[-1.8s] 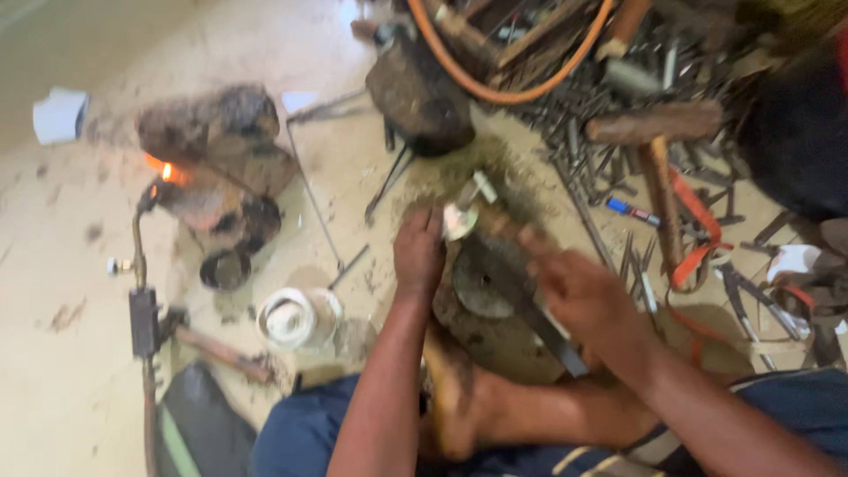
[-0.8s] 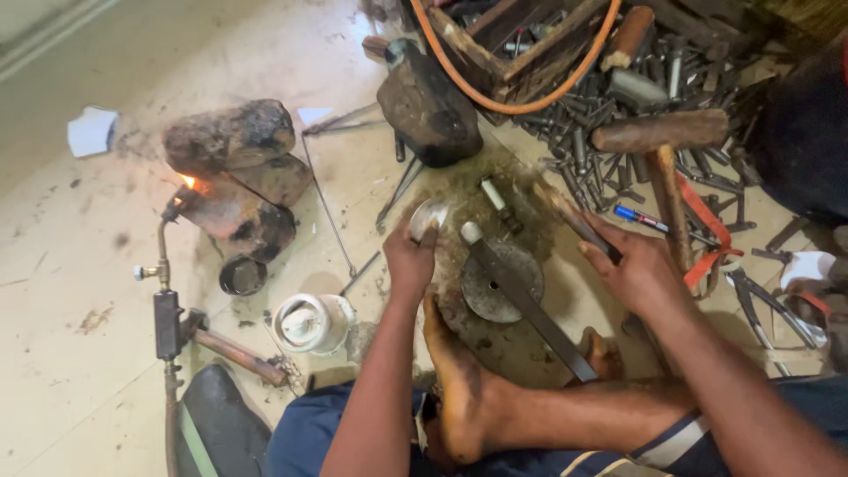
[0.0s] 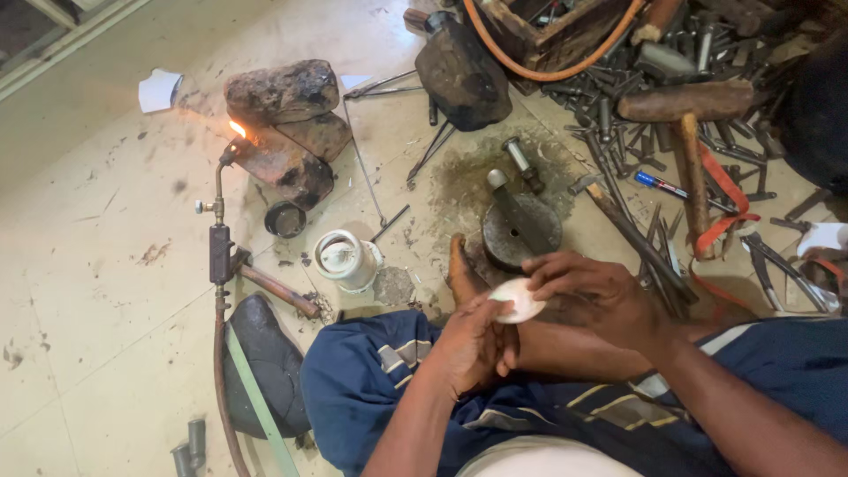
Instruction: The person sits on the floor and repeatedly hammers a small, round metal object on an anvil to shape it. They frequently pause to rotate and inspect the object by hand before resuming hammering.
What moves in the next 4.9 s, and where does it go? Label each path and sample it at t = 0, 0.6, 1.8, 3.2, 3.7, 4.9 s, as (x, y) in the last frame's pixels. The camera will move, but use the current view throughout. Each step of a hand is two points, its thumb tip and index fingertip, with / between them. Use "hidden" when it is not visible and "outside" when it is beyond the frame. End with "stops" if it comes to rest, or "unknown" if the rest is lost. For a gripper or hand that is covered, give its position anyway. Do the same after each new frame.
small round silver metal dish: (518, 299) (514, 298) (532, 319) (526, 314) (522, 305) (518, 299)
left hand: (508, 301)/(527, 294) (489, 300)/(497, 292) (515, 319)/(517, 306) (495, 303)/(505, 304) (492, 306)/(502, 303) (495, 309)/(496, 291)
right hand: (547, 311)/(537, 299) (534, 305)/(520, 294) (553, 301)/(533, 299) (551, 298)/(540, 304) (554, 299)/(538, 284) (548, 295)/(534, 275)

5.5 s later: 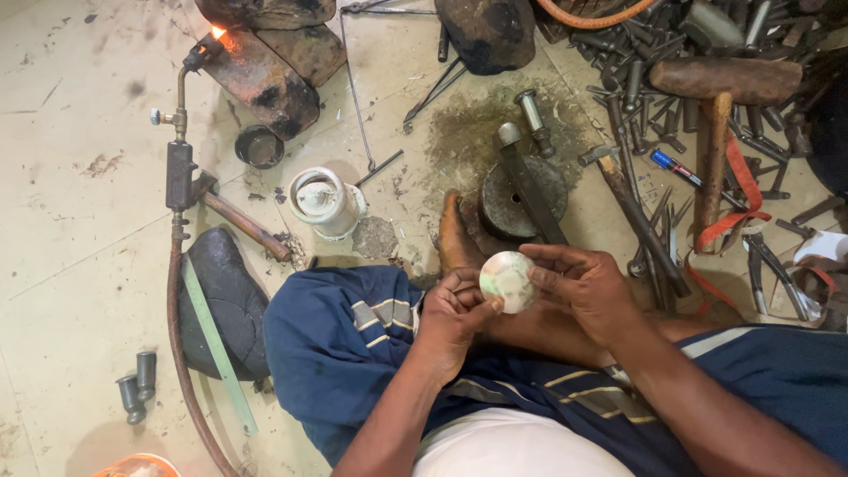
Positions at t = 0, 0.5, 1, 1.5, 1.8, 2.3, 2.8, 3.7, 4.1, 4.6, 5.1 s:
small round silver metal dish: (509, 281) (511, 287) (506, 282) (509, 295) (504, 293) (501, 287) (493, 299) (480, 291) (479, 291) (442, 245) (501, 149)
left hand: (498, 303)/(492, 279) (509, 307)/(503, 290) (507, 299)/(498, 286) (495, 296)/(491, 278) (488, 293)/(486, 282) (484, 288)/(483, 277) (454, 277)/(486, 256) (416, 277)/(477, 251) (441, 284)/(473, 253) (435, 237)/(446, 222) (508, 174)/(509, 126)
right hand: (533, 275)/(524, 252) (523, 288)/(516, 270) (524, 283)/(514, 261) (532, 284)/(524, 263) (533, 278)/(521, 254) (529, 289)/(520, 269) (523, 312)/(511, 280) (448, 323)/(434, 310) (472, 337)/(456, 319) (600, 248)/(588, 225) (622, 224)/(625, 201)

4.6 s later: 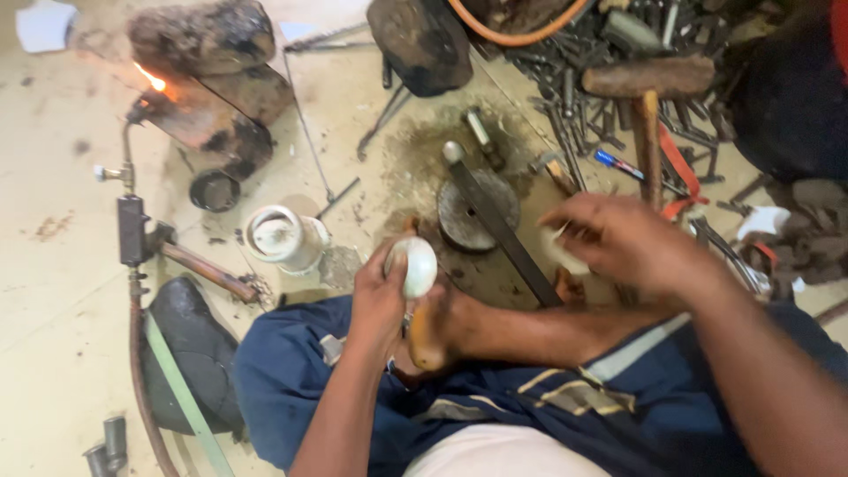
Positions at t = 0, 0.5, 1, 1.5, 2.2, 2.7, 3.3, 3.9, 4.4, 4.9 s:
small round silver metal dish: (412, 266) (457, 165) (457, 164) (458, 160) (457, 164) (452, 168) (448, 169) (454, 165) stops
small hammer with slim wooden handle: (568, 189) (583, 204) (566, 171) (511, 167) (534, 142) (520, 165) (543, 150) (545, 150) (527, 142) (520, 167)
left hand: (404, 259)/(413, 243) (468, 188)/(462, 143) (475, 183)/(454, 146) (474, 178)/(449, 144) (461, 188)/(457, 141) (454, 196)/(456, 143) (445, 203)/(465, 146) (460, 187)/(445, 149) (471, 178)/(441, 151) (479, 171)/(441, 147)
right hand: (562, 250)/(548, 229) (585, 222)/(585, 200) (578, 194)/(584, 167) (541, 218)/(527, 167) (558, 193)/(551, 147) (548, 221)/(533, 173) (547, 201)/(539, 157) (559, 202)/(557, 162) (538, 209)/(531, 160) (542, 225)/(531, 179)

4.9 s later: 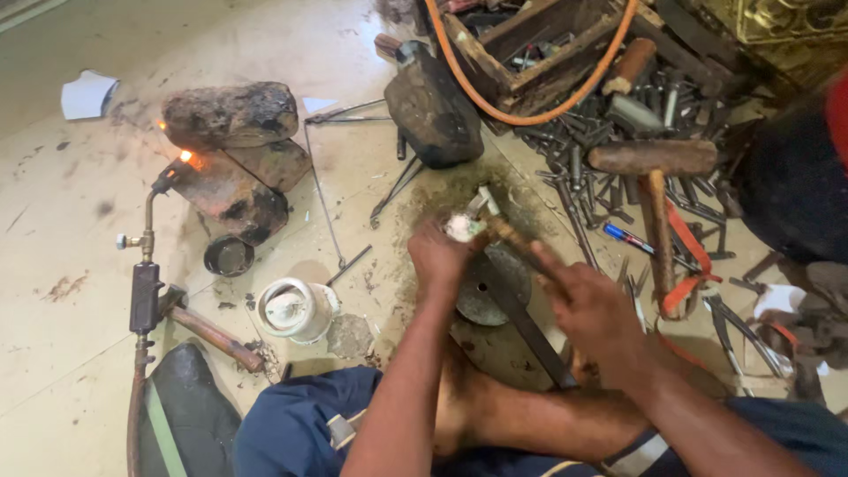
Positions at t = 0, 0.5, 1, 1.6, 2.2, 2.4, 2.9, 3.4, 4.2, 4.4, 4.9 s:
small hammer with slim wooden handle: (534, 257) (529, 261) (530, 257) (535, 254) (527, 257) (560, 242) (558, 240) (545, 246) (529, 255) (535, 260) (554, 244)
left hand: (489, 238)/(451, 212) (473, 252)/(469, 207) (481, 251)/(459, 209) (492, 240)/(447, 214) (467, 256)/(458, 206) (476, 251)/(458, 208) (481, 244)/(453, 213) (479, 256)/(454, 215) (480, 244)/(445, 213) (485, 244)/(451, 219) (484, 247)/(447, 211)
right hand: (552, 296)/(541, 250) (539, 289)/(532, 246) (541, 295)/(529, 247) (549, 296)/(538, 248) (547, 290)/(534, 245) (565, 266)/(565, 222) (568, 272)/(559, 230) (556, 286)/(548, 239) (546, 294)/(538, 248) (549, 293)/(534, 259) (558, 268)/(555, 229)

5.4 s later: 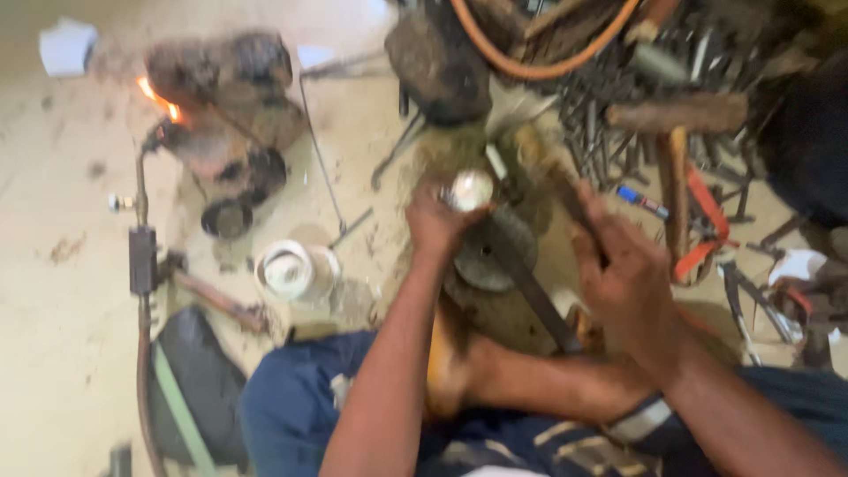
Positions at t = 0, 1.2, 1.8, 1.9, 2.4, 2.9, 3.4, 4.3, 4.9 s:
small hammer with slim wooden handle: (570, 201) (534, 222) (574, 187) (535, 218) (570, 193) (568, 207) (551, 214) (570, 209) (572, 206)
left hand: (485, 205)/(449, 182) (496, 198)/(449, 176) (484, 218)/(466, 171) (485, 215)/(463, 175) (492, 202)/(453, 180) (502, 200)/(444, 176) (495, 210)/(455, 179) (501, 199)/(456, 172) (496, 202)/(446, 179)
right hand: (576, 229)/(579, 185) (543, 257)/(542, 210) (588, 233)/(595, 184) (562, 258)/(550, 211) (579, 227)/(582, 185) (571, 240)/(569, 197) (561, 255)/(557, 210) (579, 236)/(579, 190) (571, 231)/(568, 188)

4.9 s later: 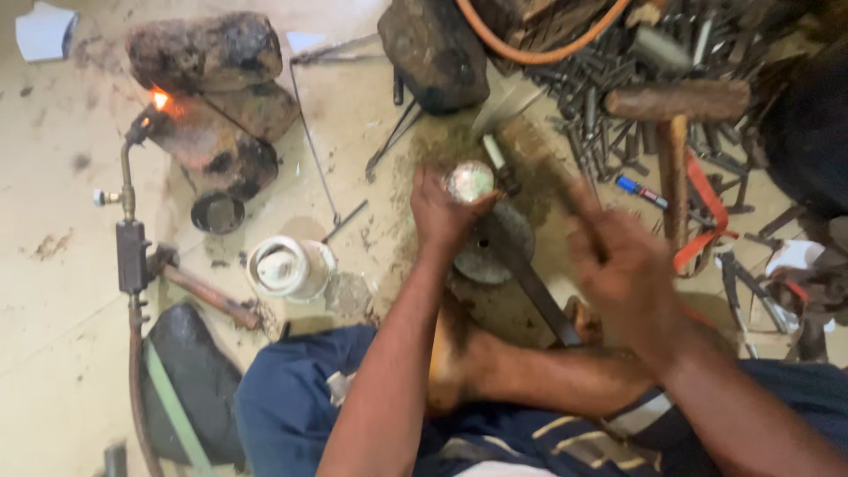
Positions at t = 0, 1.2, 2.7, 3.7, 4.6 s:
small round silver metal dish: (469, 182) (459, 181) (477, 296) (516, 386) (507, 362)
small hammer with slim wooden handle: (572, 199) (531, 216) (602, 231) stops
left hand: (494, 193)/(443, 169) (483, 188)/(440, 174) (455, 300)/(455, 273) (519, 408)/(502, 391) (479, 370)/(492, 366)
right hand: (571, 224)/(568, 180) (551, 250)/(547, 211) (527, 314)/(516, 285) (522, 393)/(513, 370) (540, 374)/(516, 359)

